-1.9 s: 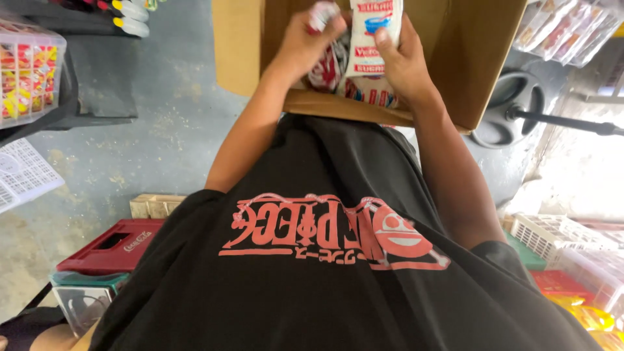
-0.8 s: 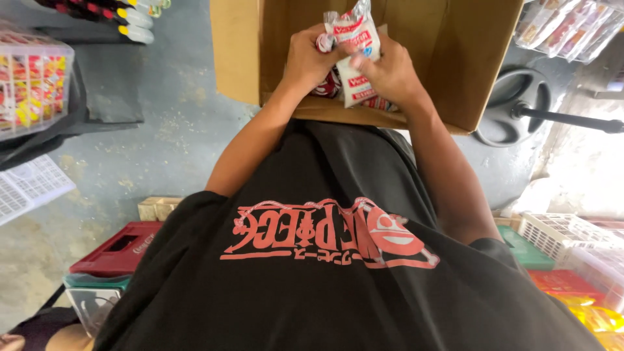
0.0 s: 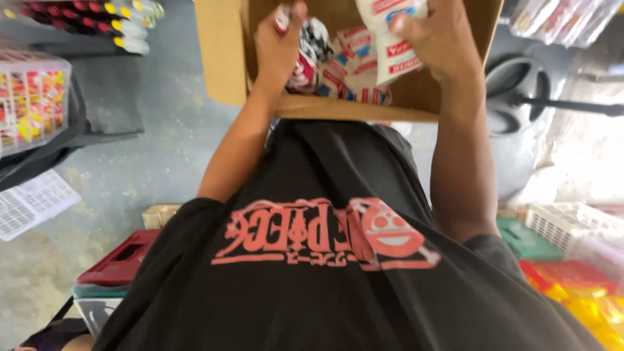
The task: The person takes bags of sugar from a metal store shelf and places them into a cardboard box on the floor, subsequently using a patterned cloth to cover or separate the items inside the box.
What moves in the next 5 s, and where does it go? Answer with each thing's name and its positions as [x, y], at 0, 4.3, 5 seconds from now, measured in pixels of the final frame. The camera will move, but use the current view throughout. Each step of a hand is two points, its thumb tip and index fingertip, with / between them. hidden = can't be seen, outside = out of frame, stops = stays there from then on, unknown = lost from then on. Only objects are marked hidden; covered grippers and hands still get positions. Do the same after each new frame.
red and black leaf-patterned cloth: [306, 54] outside outside
white sugar bag with red and blue label: [395, 34] outside outside
left hand: [307, 8]/[302, 19] outside outside
right hand: [400, 24]/[396, 5] outside outside

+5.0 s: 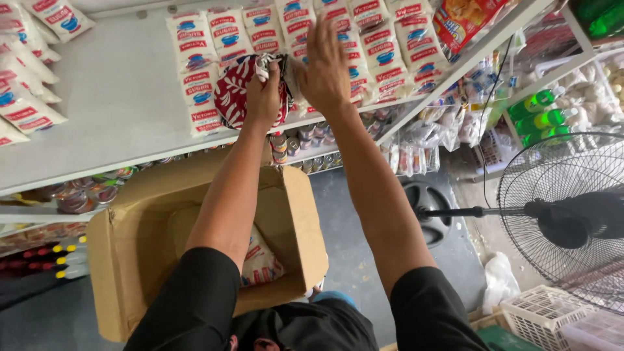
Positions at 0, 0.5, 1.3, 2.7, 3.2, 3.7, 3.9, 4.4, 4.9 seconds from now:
open cardboard box: [207, 239] [207, 239] [207, 239] [207, 239] [207, 239] [216, 245] [215, 246] [151, 295] [145, 293]
red and black leaf-patterned cloth: [246, 92] [249, 88] [235, 285] [245, 243] [244, 246] [258, 236] [254, 238] [254, 231] [254, 230]
left hand: [277, 60]/[281, 70] [278, 67]/[284, 64] [196, 269]/[214, 257] [220, 278]/[210, 262] [220, 281]/[216, 267] [217, 283]/[215, 273] [212, 290]/[210, 279] [195, 309]/[196, 297] [195, 312]/[191, 310]
right hand: [307, 47]/[322, 13] [288, 64]/[312, 34] [236, 254]/[252, 253] [281, 222]/[284, 211] [244, 288]/[216, 260] [243, 265]/[241, 251] [246, 266]/[230, 248] [238, 264]/[226, 237] [235, 264]/[228, 228]

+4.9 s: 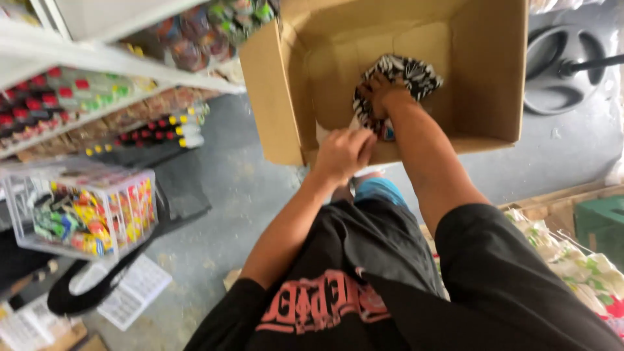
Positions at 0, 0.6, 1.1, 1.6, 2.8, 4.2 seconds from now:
open cardboard box: [390, 70] [407, 82] [421, 90] [405, 59] [403, 77] [400, 70]
red and black leaf-patterned cloth: [396, 86] [404, 98] [416, 108] [414, 77] [425, 96] [432, 72]
left hand: [375, 145]/[371, 143] [382, 147]/[377, 143] [394, 166]/[391, 160] [386, 134]/[383, 126] [374, 126]/[368, 121] [389, 117]/[391, 101]
right hand: [373, 126]/[360, 88] [371, 117]/[364, 92] [397, 102]/[395, 84] [379, 101]/[382, 83] [379, 121]/[382, 96] [401, 109]/[403, 93]

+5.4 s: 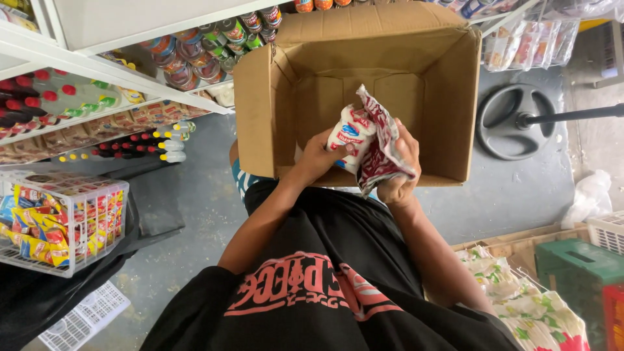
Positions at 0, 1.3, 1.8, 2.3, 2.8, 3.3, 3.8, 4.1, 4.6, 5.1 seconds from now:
red and black leaf-patterned cloth: [382, 144] [362, 136] [363, 139] [353, 149] [347, 152] [362, 149] [382, 133] [386, 122] [393, 122] [398, 120]
white sugar bag with red and blue label: [351, 137] [347, 138] [345, 141] [339, 136] [327, 143] [337, 140] [360, 125] [354, 115] [366, 113] [376, 110]
left hand: [351, 150]/[354, 135] [350, 158]/[354, 143] [347, 153]/[346, 123] [348, 148]/[346, 125] [340, 159]/[339, 139] [313, 136]/[324, 110] [337, 131]/[342, 119] [347, 129]/[343, 110] [366, 147]/[346, 106] [363, 153]/[350, 107]
right hand: [387, 174]/[388, 135] [355, 154]/[378, 113] [379, 152]/[365, 135] [356, 159]/[367, 131] [340, 175]/[361, 131] [353, 168]/[370, 133] [369, 151]/[380, 123] [385, 136]/[376, 129] [382, 129]/[379, 121] [392, 123]/[385, 117]

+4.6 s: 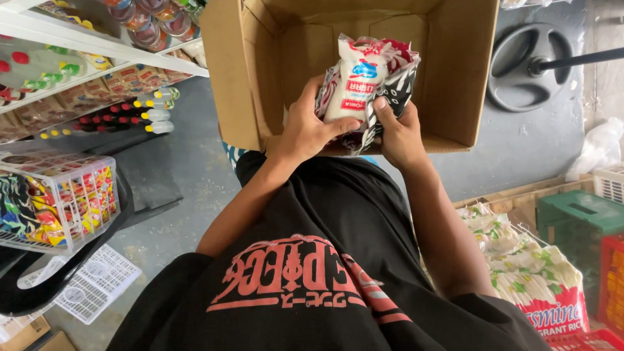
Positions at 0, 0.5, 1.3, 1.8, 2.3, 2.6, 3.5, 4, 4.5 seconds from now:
red and black leaf-patterned cloth: [388, 93] [394, 90] [369, 124] [326, 147] [324, 123] [358, 120] [329, 109] [332, 102] [325, 98]
white sugar bag with red and blue label: [357, 84] [368, 79] [359, 96] [346, 112] [363, 101] [373, 94] [327, 123] [329, 118] [318, 130]
left hand: [358, 126]/[333, 78] [355, 132]/[338, 78] [322, 107]/[333, 84] [322, 93]/[319, 98] unknown
right hand: [376, 102]/[372, 91] [387, 93]/[379, 86] [432, 83]/[389, 69] [391, 101]/[377, 92] [385, 113]/[386, 87] [399, 116]/[396, 84] [338, 144]/[351, 128] [339, 144]/[345, 128] [318, 162]/[329, 141]

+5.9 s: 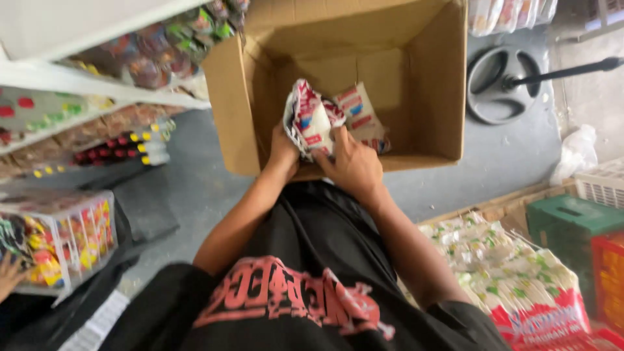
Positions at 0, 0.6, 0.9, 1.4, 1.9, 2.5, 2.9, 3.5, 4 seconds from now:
open cardboard box: [346, 86] [348, 77] [347, 83] [346, 85] [346, 83] [356, 78] [350, 65] [346, 77] [315, 65]
red and black leaf-patterned cloth: [305, 115] [299, 105] [303, 104] [310, 100] [322, 106] [326, 105] [330, 99] [317, 106] [320, 96]
white sugar bag with red and blue label: [318, 127] [318, 113] [321, 113] [327, 115] [344, 102] [347, 99] [349, 96] [339, 109] [344, 91]
left hand: [305, 115]/[306, 102] [298, 108]/[303, 106] [302, 106]/[302, 102] [302, 100]/[310, 102] [323, 108]/[318, 104] [322, 104]/[325, 105] [318, 98]/[328, 111] [314, 100]/[321, 117] [321, 102]/[325, 99]
right hand: [316, 147]/[337, 129] [321, 147]/[341, 130] [327, 144]/[343, 130] [325, 141]/[341, 131] [335, 140]/[343, 129] [336, 136]/[340, 125] [338, 132]/[344, 127] [328, 137]/[354, 107] [331, 126]/[346, 84]

